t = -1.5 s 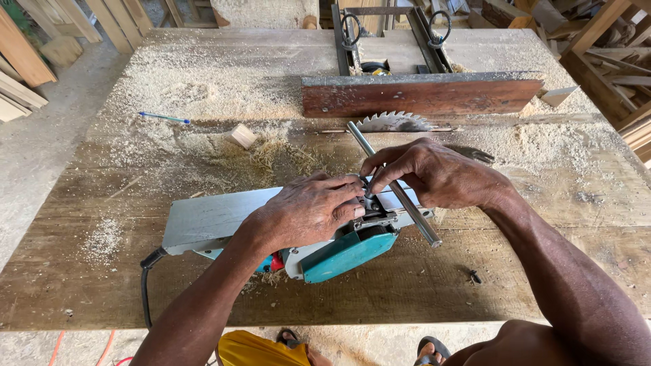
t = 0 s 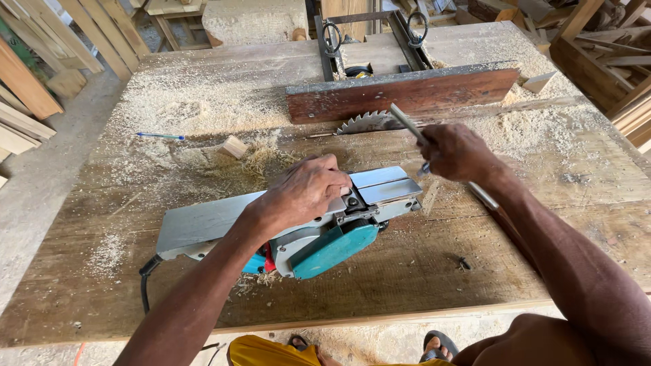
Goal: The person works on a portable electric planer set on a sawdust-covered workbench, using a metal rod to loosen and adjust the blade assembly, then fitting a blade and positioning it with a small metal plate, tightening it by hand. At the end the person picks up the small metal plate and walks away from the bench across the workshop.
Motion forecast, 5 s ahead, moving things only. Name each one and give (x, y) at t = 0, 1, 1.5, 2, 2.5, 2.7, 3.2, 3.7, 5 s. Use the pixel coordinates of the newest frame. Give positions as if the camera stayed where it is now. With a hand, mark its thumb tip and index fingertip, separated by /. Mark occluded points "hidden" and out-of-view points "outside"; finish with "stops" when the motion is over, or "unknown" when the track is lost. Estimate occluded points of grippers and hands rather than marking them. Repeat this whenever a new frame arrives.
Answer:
steel T-handle socket wrench: (444, 157) (448, 186) stops
left hand: (341, 189)/(345, 191) (333, 179)/(342, 174) (334, 176)/(343, 174) (327, 173)/(328, 174) (334, 173)/(333, 171) (333, 175)/(338, 172) (333, 176)/(330, 174) (334, 172)/(336, 172) (333, 176)/(331, 175)
right hand: (427, 149)/(426, 154) (367, 183)/(360, 187) (349, 185)/(344, 183) (350, 183)/(341, 182) (346, 182)/(342, 180) (348, 187)/(343, 179) (343, 186)/(352, 182) (347, 186)/(353, 185) (349, 184)/(340, 181)

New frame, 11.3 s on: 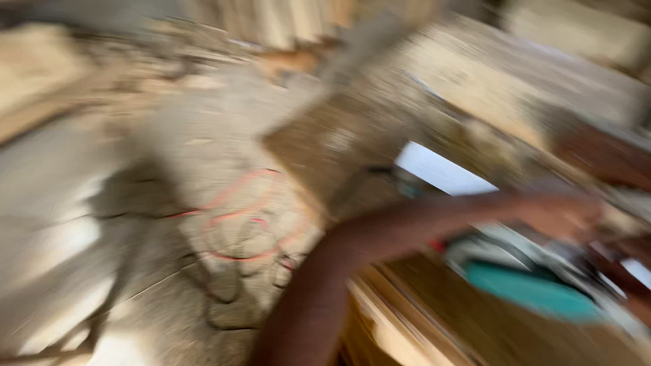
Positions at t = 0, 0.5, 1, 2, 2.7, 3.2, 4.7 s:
left hand: (583, 237)/(587, 232) (579, 243)/(578, 246) (578, 240)/(579, 242) (581, 239)/(577, 246) (580, 238)/(581, 241) (585, 239)/(590, 244) (509, 221)/(520, 219)
right hand: (597, 265)/(588, 247) (618, 289)/(600, 271) (610, 278)/(600, 268) (610, 279)/(606, 271) (608, 273)/(603, 262) (617, 286)/(598, 268) (568, 264)/(577, 253)

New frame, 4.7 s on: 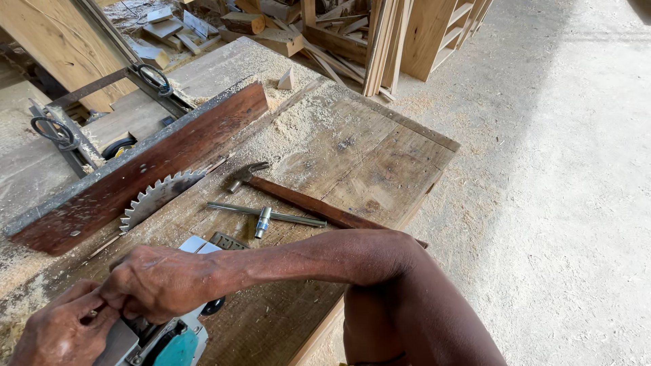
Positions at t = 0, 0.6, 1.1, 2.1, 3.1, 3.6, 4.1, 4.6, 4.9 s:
left hand: (114, 315)/(116, 302) (111, 315)/(114, 290) (113, 318)/(113, 312) (113, 316)/(117, 302) (124, 306)/(118, 303) (118, 304)/(122, 297) (123, 302)/(122, 302) (114, 305)/(125, 290) (134, 300)/(131, 293)
right hand: (130, 318)/(119, 309) (143, 324)/(100, 321) (130, 325)/(125, 318) (142, 319)/(135, 323) (133, 310)/(129, 312) (146, 313)/(136, 322) (137, 314)/(127, 313) (144, 318)/(133, 316) (136, 263)/(129, 273)

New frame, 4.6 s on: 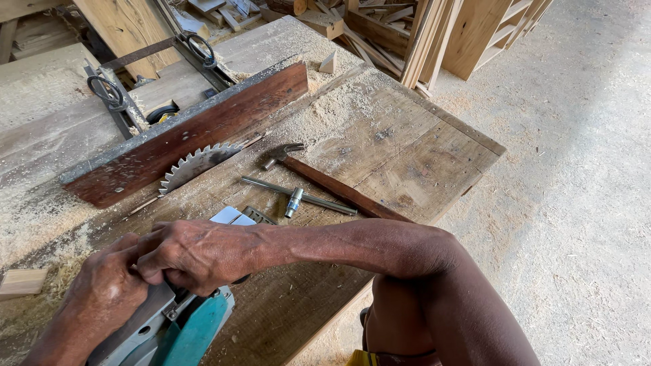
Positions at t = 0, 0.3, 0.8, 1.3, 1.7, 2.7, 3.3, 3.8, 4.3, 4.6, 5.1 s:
left hand: (151, 263)/(160, 250) (168, 260)/(166, 254) (168, 258)/(164, 256) (167, 263)/(164, 263) (166, 260)/(162, 259) (168, 256)/(163, 262) (168, 248)/(164, 258) (168, 257)/(170, 253) (166, 255)/(168, 246) (155, 267)/(152, 262) (160, 254)/(154, 255)
right hand: (179, 279)/(171, 276) (177, 226)/(170, 234) (265, 190)/(256, 202) (272, 192)/(271, 202) (303, 209)/(305, 216) (307, 232)/(301, 223) (210, 248)/(211, 251) (174, 294)/(178, 282) (169, 291)/(163, 285) (178, 282)/(179, 274) (178, 280)/(183, 273)

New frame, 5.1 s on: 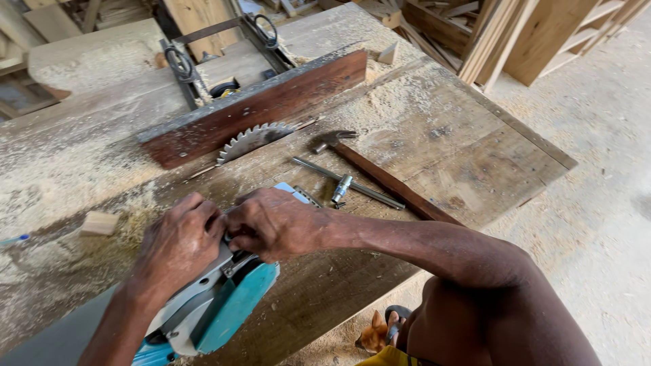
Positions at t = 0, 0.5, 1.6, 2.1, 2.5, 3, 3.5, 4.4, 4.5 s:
small metal blade plate with holes: hidden hidden hidden (225, 231) (225, 229) (228, 229) (227, 223) (207, 225) (210, 229)
left hand: (221, 220)/(215, 220) (221, 215)/(215, 217) (220, 220)/(215, 219) (219, 223)/(214, 214) (220, 220)/(219, 220) (222, 219)/(227, 215) (225, 211)/(227, 204) (188, 237)/(182, 222) (191, 241)/(184, 226)
right hand: (238, 246)/(243, 240) (234, 246)/(234, 239) (233, 240)/(227, 240) (246, 244)/(239, 228) (241, 244)/(240, 233) (249, 237)/(239, 235) (247, 224)/(245, 224) (259, 214)/(242, 212) (262, 215)/(245, 214)

